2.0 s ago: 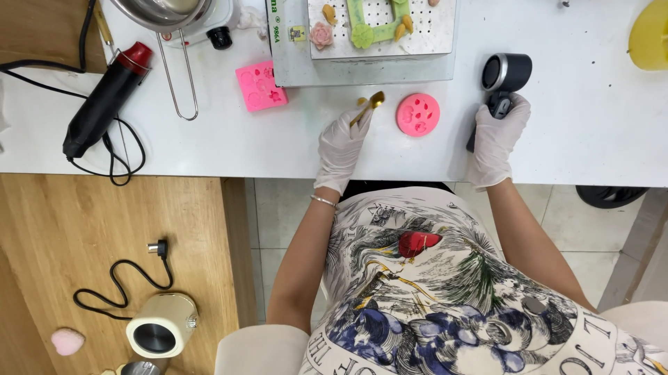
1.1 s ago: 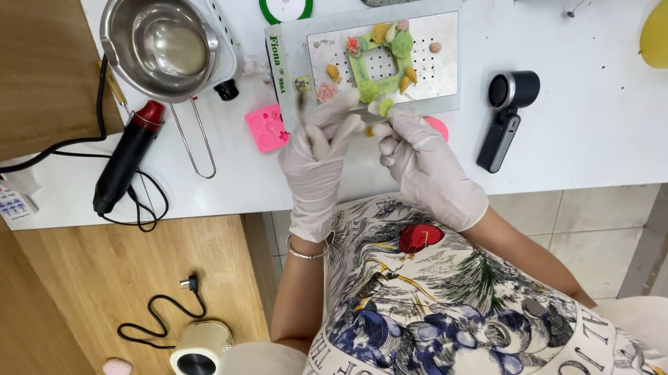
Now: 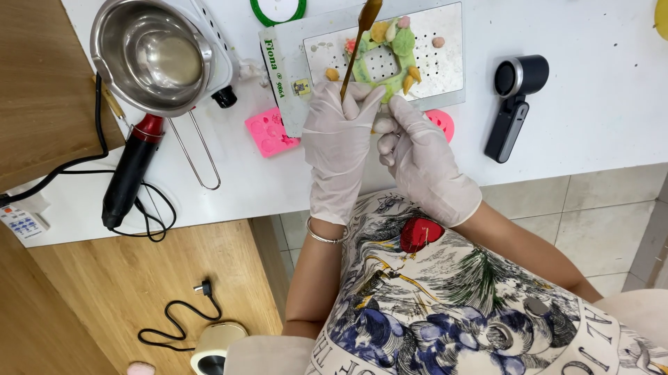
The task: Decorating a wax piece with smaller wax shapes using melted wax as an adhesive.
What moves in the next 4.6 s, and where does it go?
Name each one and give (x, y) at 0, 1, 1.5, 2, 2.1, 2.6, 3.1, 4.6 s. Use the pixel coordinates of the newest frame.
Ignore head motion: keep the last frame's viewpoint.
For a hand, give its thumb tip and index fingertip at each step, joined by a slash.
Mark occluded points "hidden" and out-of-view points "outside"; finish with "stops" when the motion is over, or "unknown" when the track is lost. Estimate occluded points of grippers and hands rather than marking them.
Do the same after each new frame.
long gold spoon: (352, 60) (356, 61) (347, 165) (346, 182) (352, 181) (276, 205) (329, 131) (343, 94)
small yellow wax flower: (374, 130) (374, 130) (374, 130) (374, 130) (374, 130) (361, 137) (389, 155) (377, 109)
left hand: (382, 94)/(365, 98) (388, 91)/(368, 102) (353, 189)/(377, 209) (358, 208)/(391, 170) (358, 210)/(390, 176) (291, 209)/(315, 186) (371, 156)/(364, 147) (367, 117)/(362, 106)
right hand: (399, 99)/(384, 111) (427, 138)/(408, 156) (425, 181)/(413, 167) (383, 222)/(377, 212) (385, 223)/(380, 217) (360, 139)/(362, 126) (410, 141)/(405, 142) (395, 134)/(392, 94)

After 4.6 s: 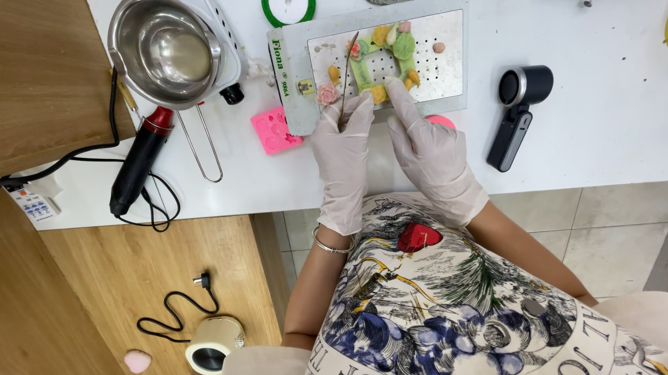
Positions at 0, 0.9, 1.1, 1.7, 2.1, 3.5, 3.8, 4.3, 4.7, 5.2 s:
long gold spoon: (345, 81) (323, 81) (320, 86) (300, 175) (290, 179) (314, 173) (371, 156) (664, 65) (488, 74) (273, 85)
small green wax flower: (384, 84) (384, 84) (384, 84) (384, 84) (384, 84) (384, 84) (384, 84) (393, 95) (394, 95) (248, 174)
small yellow wax flower: (377, 94) (380, 93) (380, 93) (380, 93) (380, 95) (381, 155) (385, 155) (391, 155) stops
left hand: (367, 105)/(364, 94) (359, 99)/(354, 94) (357, 106)/(353, 100) (327, 188)/(352, 166) (311, 190)/(339, 170) (326, 186)/(354, 158) (368, 176)/(402, 127) (409, 108)/(392, 66) (403, 100)/(392, 73) (241, 172)/(246, 152)
right hand: (394, 122)/(391, 81) (417, 133)/(421, 93) (423, 137)/(427, 102) (426, 136)/(430, 121) (375, 118)/(376, 64) (381, 161)/(375, 143) (404, 210)/(401, 175) outside unknown

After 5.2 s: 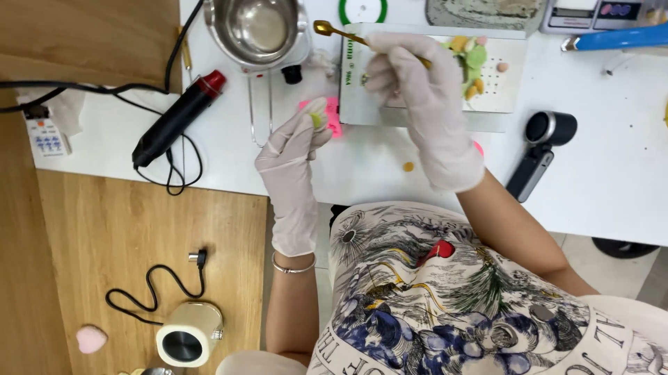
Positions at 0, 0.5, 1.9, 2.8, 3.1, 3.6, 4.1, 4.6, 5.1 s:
long gold spoon: (371, 43) (300, 22) (450, 69) (582, 66) (631, 95) (619, 109) (613, 113) (626, 102) (492, 96)
small green wax flower: (316, 121) (248, 130) (358, 83) (417, 71) (447, 69) (449, 70) (452, 72) stops
left hand: (307, 120)/(313, 105) (241, 134)/(251, 125) (344, 83)/(353, 79) (403, 73)/(409, 67) (438, 72)/(435, 69) (463, 65)/(452, 68) (432, 78)/(442, 65) (424, 86)/(422, 58) (422, 104)/(418, 62)
right hand: (405, 51)/(382, 41) outside/(303, 16) (508, 60)/(476, 79) (653, 83)/(598, 92) outside/(647, 125) outside/(647, 138) outside/(638, 137) outside/(637, 131) (430, 93)/(435, 62)

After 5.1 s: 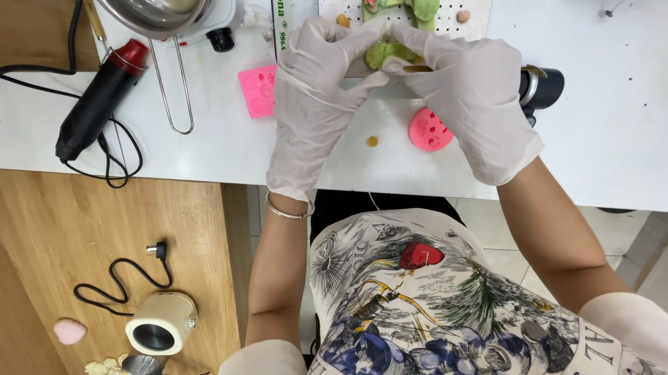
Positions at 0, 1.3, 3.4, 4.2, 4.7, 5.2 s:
long gold spoon: (470, 70) (473, 74) (590, 151) (458, 158) hidden hidden
left hand: (385, 81)/(375, 28) (389, 81)/(380, 40) (384, 92)/(363, 71) (402, 194)/(430, 164) (273, 210)/(283, 198) (261, 211)/(269, 199)
right hand: (394, 67)/(399, 25) (413, 74)/(404, 45) (592, 239)/(596, 154) (496, 180)/(459, 181) unknown

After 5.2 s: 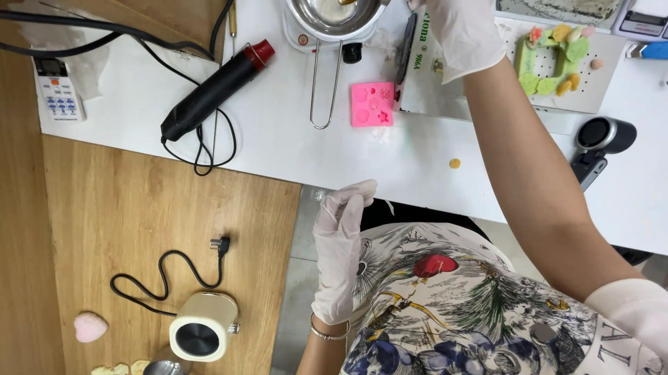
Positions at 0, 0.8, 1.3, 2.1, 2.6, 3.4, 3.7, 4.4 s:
long gold spoon: hidden (657, 97) (608, 81) (605, 85) (663, 88) (603, 133) (598, 134) (594, 130)
left hand: (358, 199)/(364, 190) (552, 132)/(564, 96) (542, 133)/(551, 94) (539, 134)/(547, 98) (535, 137)/(545, 100) (530, 140)/(546, 104) (535, 137)/(551, 98) (533, 140)/(546, 103)

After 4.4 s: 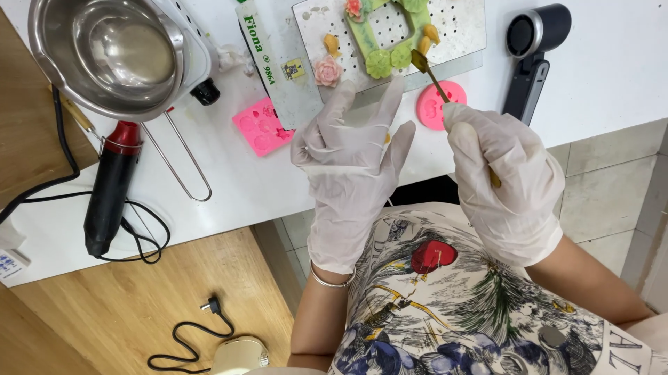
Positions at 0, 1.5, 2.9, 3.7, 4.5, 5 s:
long gold spoon: (452, 110) (525, 121) (443, 113) (414, 101) hidden hidden
left hand: (409, 126)/(394, 87) (408, 57)/(397, 24) (368, 88)/(363, 65) (379, 88)/(371, 62) (288, 181)/(271, 158) (207, 285)/(187, 273)
right hand: (458, 128)/(465, 117) (567, 122)/(533, 131) (426, 96)/(427, 59) (404, 80)/(400, 38) unknown

